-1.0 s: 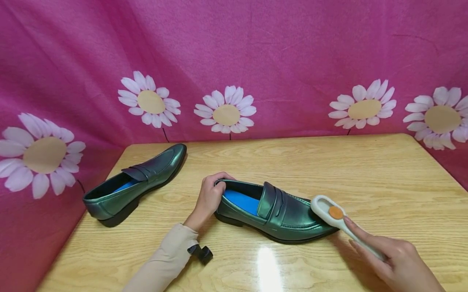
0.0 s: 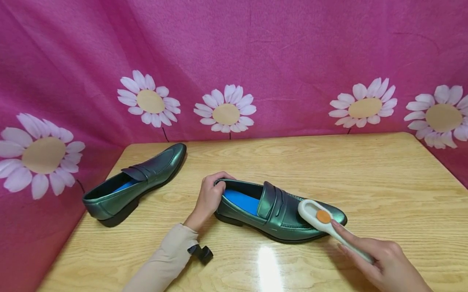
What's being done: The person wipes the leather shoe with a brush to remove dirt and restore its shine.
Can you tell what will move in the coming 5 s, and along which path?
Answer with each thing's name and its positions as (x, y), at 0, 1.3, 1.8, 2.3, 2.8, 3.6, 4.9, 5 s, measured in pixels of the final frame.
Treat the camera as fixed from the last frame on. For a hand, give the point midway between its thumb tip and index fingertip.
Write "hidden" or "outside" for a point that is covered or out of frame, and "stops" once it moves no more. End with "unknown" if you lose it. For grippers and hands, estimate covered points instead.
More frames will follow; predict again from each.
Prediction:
white brush with orange button: (333, 228) (315, 237) (327, 214) (314, 235) (325, 210) (314, 225) (313, 212) (314, 208)
right hand: (332, 231) (319, 238) (329, 218) (317, 236) (326, 213) (315, 228) (314, 214) (315, 212)

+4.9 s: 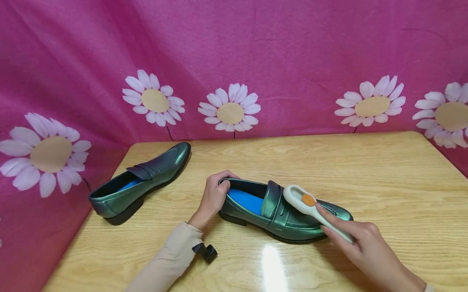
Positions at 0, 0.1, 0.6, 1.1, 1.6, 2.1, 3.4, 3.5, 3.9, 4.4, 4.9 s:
white brush with orange button: (318, 212) (319, 209) (309, 234) (320, 209) (321, 207) (323, 206) (311, 203) (307, 207) (294, 219) (306, 197) (292, 226)
right hand: (319, 214) (321, 212) (314, 234) (321, 214) (323, 210) (324, 209) (313, 207) (310, 212) (300, 223) (309, 202) (299, 226)

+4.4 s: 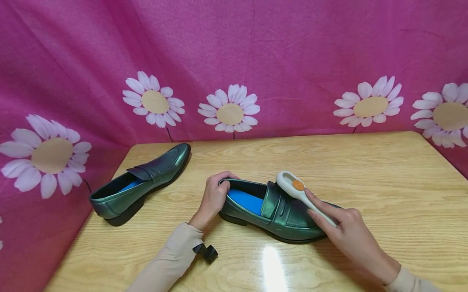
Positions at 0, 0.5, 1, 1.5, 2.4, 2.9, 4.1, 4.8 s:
green leather loafer: (284, 213) (284, 211) (284, 212) (284, 212) (282, 212) (281, 212) (287, 195) (287, 207)
white brush with orange button: (306, 197) (292, 226) (296, 209) (299, 198) (301, 205) (300, 199) (302, 194) (297, 196)
left hand: (237, 181) (236, 181) (236, 181) (236, 181) (228, 184) (224, 188) (228, 191) (224, 199)
right hand: (308, 201) (298, 226) (301, 212) (302, 203) (306, 208) (303, 203) (306, 200) (302, 200)

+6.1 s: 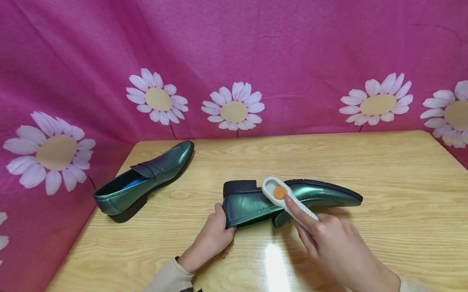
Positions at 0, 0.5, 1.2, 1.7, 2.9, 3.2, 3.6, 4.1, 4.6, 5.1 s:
white brush with orange button: (287, 200) (290, 201) (285, 202) (278, 199) (271, 204) (259, 214) (279, 200) (270, 201) (258, 208) (267, 200)
left hand: (232, 213) (231, 221) (230, 207) (232, 207) (240, 208) stops
right hand: (288, 210) (293, 212) (286, 210) (283, 210) (275, 213) (264, 221) (282, 212) (273, 208) (262, 219) (269, 211)

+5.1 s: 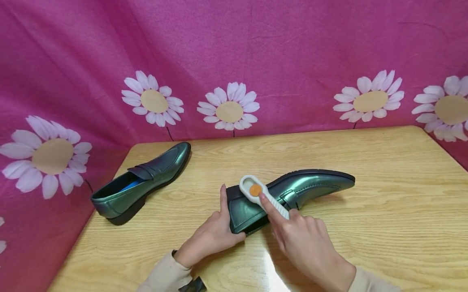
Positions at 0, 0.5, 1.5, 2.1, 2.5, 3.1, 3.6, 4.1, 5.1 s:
white brush with orange button: (263, 198) (263, 206) (248, 217) (246, 221) (278, 198) (280, 204) (278, 206) (251, 222) (309, 188)
right hand: (265, 209) (266, 213) (253, 223) (254, 227) (279, 206) (281, 213) (279, 217) (259, 229) (309, 194)

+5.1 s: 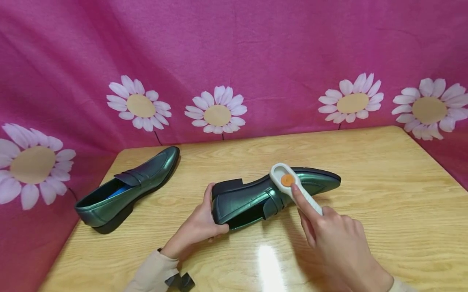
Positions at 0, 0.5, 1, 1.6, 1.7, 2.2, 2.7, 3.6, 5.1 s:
white brush with orange button: (295, 189) (256, 214) (233, 227) (269, 202) (269, 201) (285, 192) (289, 192) (303, 190) (307, 193)
right hand: (294, 195) (262, 224) (244, 236) (274, 211) (275, 211) (288, 199) (292, 198) (303, 197) (307, 202)

